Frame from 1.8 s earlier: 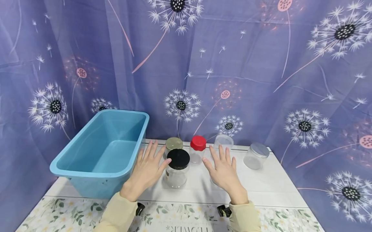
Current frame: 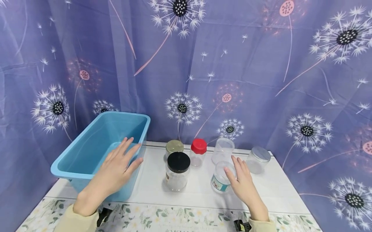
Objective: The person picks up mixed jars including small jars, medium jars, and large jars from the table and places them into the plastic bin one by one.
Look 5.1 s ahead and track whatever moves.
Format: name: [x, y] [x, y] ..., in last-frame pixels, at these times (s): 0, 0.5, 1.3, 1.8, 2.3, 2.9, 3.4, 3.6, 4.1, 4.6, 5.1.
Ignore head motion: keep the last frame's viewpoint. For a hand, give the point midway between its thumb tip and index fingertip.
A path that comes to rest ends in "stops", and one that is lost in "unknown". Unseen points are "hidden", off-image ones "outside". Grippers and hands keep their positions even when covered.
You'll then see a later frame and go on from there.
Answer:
left hand: [143, 152] [114, 146] [73, 144] [62, 147] [60, 151] [64, 154] stops
right hand: [230, 162] [232, 166] [228, 171] [229, 172] [230, 172] [228, 175] [227, 175] [227, 176] [229, 173] [228, 170] [228, 167]

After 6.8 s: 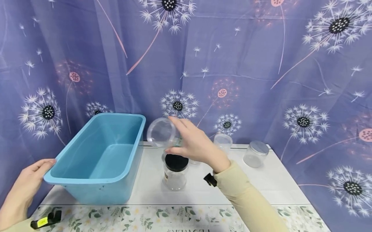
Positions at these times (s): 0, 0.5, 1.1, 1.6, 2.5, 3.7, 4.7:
clear plastic jar with teal label and clear lid: [165, 135] [120, 130] [95, 142] [97, 153] [97, 162] [98, 176] [98, 176]
right hand: [168, 134] [122, 130] [93, 140] [93, 150] [94, 159] [93, 150] [163, 143]

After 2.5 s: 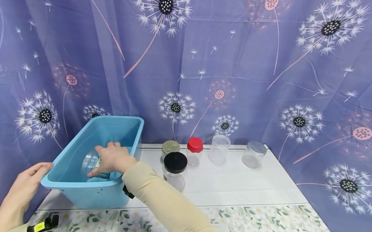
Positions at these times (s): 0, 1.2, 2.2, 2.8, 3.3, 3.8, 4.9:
clear plastic jar with teal label and clear lid: [95, 165] [96, 179] stops
right hand: [92, 161] [91, 152] [161, 145] [189, 151] [192, 156] [189, 162] [182, 169]

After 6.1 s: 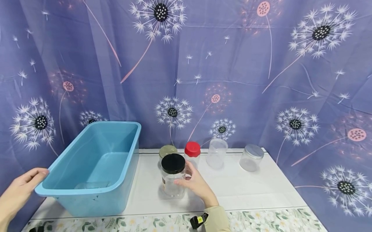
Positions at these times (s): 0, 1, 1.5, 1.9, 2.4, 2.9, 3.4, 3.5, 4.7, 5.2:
large clear jar with black lid: [173, 175] [170, 171] [163, 170] [156, 162] [129, 143] [87, 142] [85, 151] [87, 152] [94, 168] [103, 166]
right hand: [180, 169] [177, 166] [170, 166] [162, 157] [134, 143] [96, 143] [87, 149] [87, 151] [92, 169] [88, 164]

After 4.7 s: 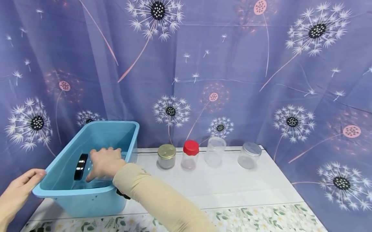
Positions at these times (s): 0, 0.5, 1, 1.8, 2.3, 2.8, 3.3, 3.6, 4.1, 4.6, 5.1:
right hand: [90, 169] [86, 164] [85, 161] [148, 134] [207, 132] [233, 131] [252, 136] [254, 139] [256, 146] [255, 152] [254, 153]

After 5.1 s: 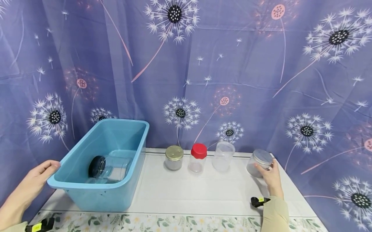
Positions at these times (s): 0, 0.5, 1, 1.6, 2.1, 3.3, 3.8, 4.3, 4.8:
clear jar with silver lid: [259, 163] [258, 158] [258, 152] [253, 147] [242, 147] [214, 149] [190, 146] [167, 140] [142, 133]
right hand: [264, 160] [263, 155] [264, 150] [257, 144] [246, 143] [215, 148] [190, 144] [168, 139] [142, 133]

